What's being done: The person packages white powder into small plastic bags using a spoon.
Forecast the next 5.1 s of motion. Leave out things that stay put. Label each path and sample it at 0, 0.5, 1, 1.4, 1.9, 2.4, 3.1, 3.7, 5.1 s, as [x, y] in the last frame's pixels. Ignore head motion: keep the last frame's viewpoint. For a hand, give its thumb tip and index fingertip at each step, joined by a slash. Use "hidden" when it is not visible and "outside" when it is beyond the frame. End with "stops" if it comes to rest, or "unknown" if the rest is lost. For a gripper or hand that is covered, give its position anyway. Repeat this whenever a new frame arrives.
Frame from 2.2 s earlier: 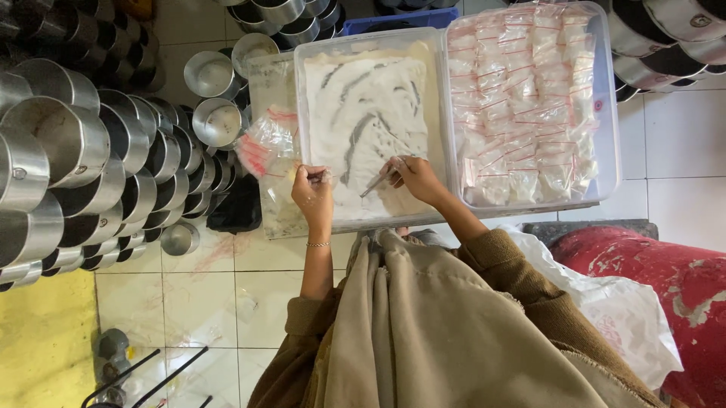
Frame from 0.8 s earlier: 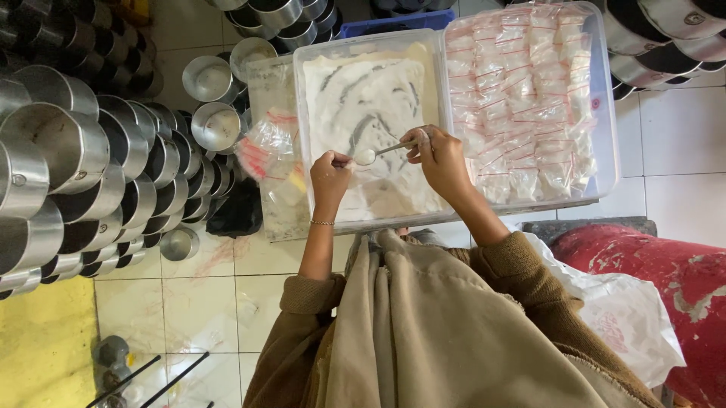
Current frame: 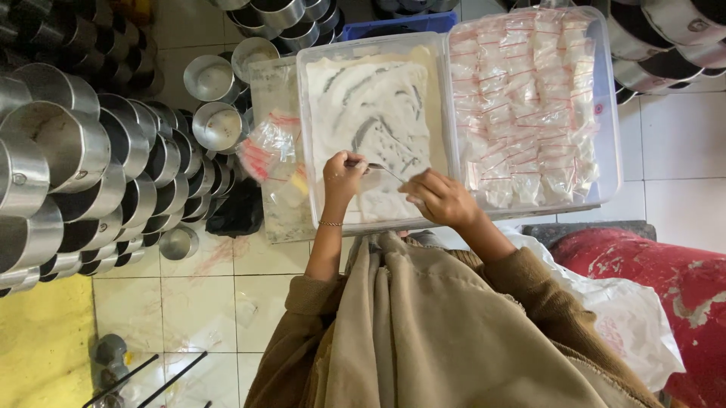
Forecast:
metal spoon: [388, 172] [408, 145] [381, 187] [380, 179] [393, 170] [399, 161] [382, 155] [384, 168] [399, 173]
small clear zip bag: [360, 169] [347, 164] [324, 160] [322, 164] [331, 164] [341, 170] [347, 166] [353, 167] [378, 161]
left hand: [363, 159]/[360, 160] [345, 156]/[344, 156] [322, 155]/[317, 155] [320, 158]/[314, 156] [331, 158]/[326, 159] [346, 164]/[341, 161] [351, 159]/[348, 159] [352, 159]/[347, 159] [378, 158]/[376, 155]
right hand: [407, 196]/[403, 189] [430, 150]/[420, 147] [398, 169]/[391, 180] [416, 155]/[405, 163] [435, 146]/[422, 156] [446, 137]/[432, 148] [402, 147]/[396, 150] [391, 187]/[390, 177] [393, 157]/[394, 149]

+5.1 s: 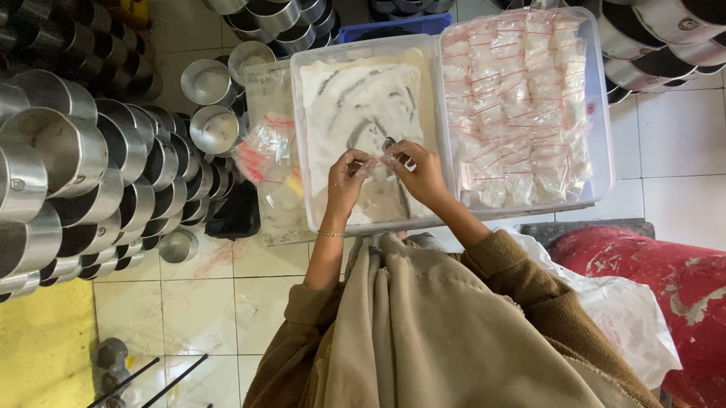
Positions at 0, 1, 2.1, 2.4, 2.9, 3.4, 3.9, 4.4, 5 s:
small clear zip bag: [373, 165] [392, 164] [553, 131] [566, 122] [569, 109] hidden hidden hidden hidden
left hand: [373, 163]/[371, 160] [384, 161]/[382, 156] [397, 166]/[395, 160] [391, 166]/[390, 163] [388, 168]/[389, 165] [366, 166]/[366, 163] [272, 180]/[273, 178] [283, 199]/[267, 189] [273, 201]/[271, 184]
right hand: [388, 162]/[389, 154] [394, 167]/[398, 160] [563, 132]/[555, 120] [584, 118]/[584, 111] [573, 122]/[584, 103] [492, 101]/[505, 72] [324, 173]/[317, 158] [332, 200]/[332, 193] [359, 191]/[358, 183]

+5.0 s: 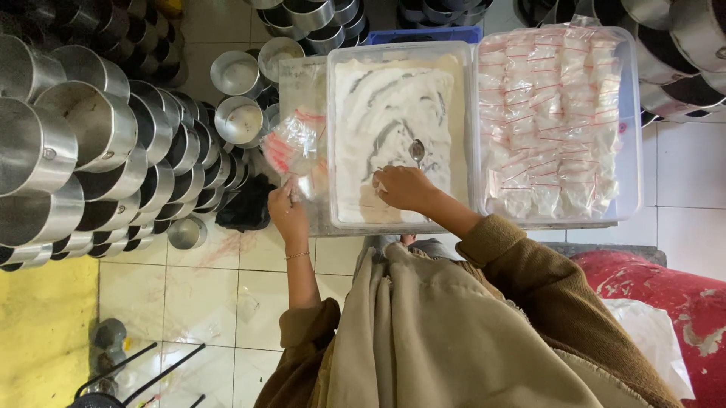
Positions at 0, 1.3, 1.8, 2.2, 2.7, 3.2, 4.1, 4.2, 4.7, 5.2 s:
small clear zip bag: [304, 187] [373, 174] [394, 179] [393, 179] [391, 183] [389, 186] [399, 190] stops
left hand: [293, 194]/[293, 177] [377, 172]/[360, 164] [397, 173]/[390, 170] [391, 173]/[389, 173] [391, 177]/[385, 175] [393, 180]/[390, 178] [402, 186]/[400, 182] stops
right hand: [380, 191]/[380, 184] [401, 168]/[404, 163] [401, 176]/[404, 170] [401, 177]/[402, 170] [398, 181]/[401, 170] [397, 187]/[400, 178] [407, 191]/[414, 182] stops

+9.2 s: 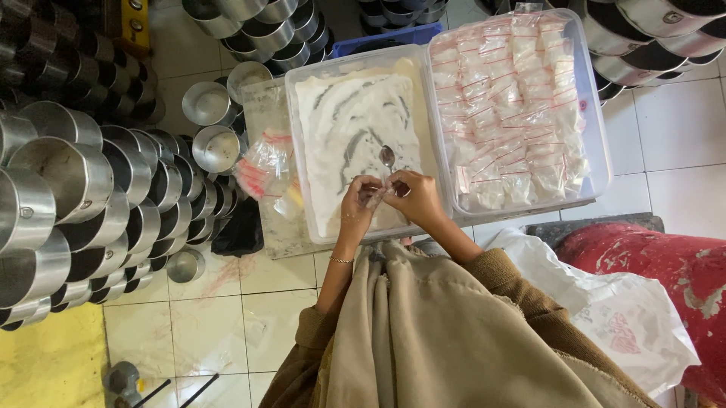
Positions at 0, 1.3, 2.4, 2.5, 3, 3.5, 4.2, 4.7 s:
small clear zip bag: [378, 194] [381, 197] [382, 195] [380, 200] [373, 193] [376, 191] [324, 194] [314, 195]
left hand: [383, 191]/[379, 181] [382, 194]/[383, 191] [383, 193]/[383, 189] [384, 195]/[383, 195] [374, 188]/[367, 180] [372, 195]/[373, 178] [331, 185]/[328, 183] [318, 190]/[315, 185]
right hand: [385, 194]/[390, 184] [388, 196]/[392, 187] [387, 187]/[392, 184] [394, 181]/[398, 179] [383, 194]/[387, 187] [387, 192]/[389, 185] [406, 198]/[418, 192] [399, 172]/[407, 167]

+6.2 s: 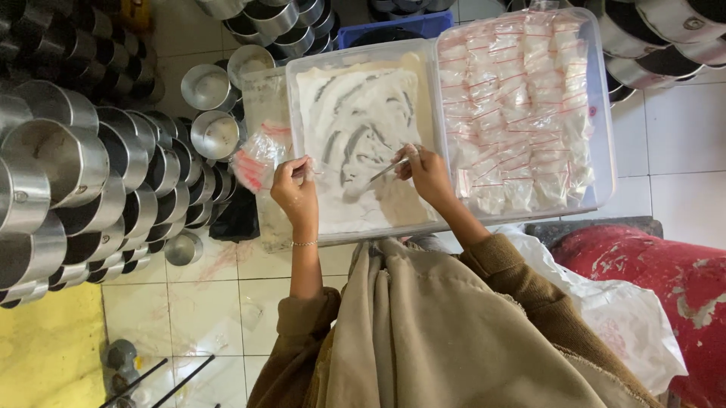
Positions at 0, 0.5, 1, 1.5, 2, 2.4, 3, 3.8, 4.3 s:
metal spoon: [379, 176] [403, 158] [396, 145] [389, 151] [367, 172] [384, 131] [368, 185] [397, 165] [406, 158]
small clear zip bag: [312, 171] [339, 161] [349, 165] [351, 166] [355, 170] [337, 168] [311, 161] [333, 165] [345, 168]
left hand: [308, 160]/[304, 159] [343, 155]/[339, 153] [354, 159]/[350, 157] [355, 159]/[352, 158] [351, 155]/[348, 154] [331, 161]/[329, 158] [304, 154]/[301, 153] [333, 158]/[329, 156] [351, 161]/[348, 158]
right hand: [410, 147]/[398, 162] [445, 132]/[427, 147] [431, 120]/[416, 136] [415, 129]/[406, 141] [373, 192]/[377, 181] [406, 142]/[402, 137] [380, 168]/[375, 178] [437, 138]/[424, 151] [447, 132]/[433, 146]

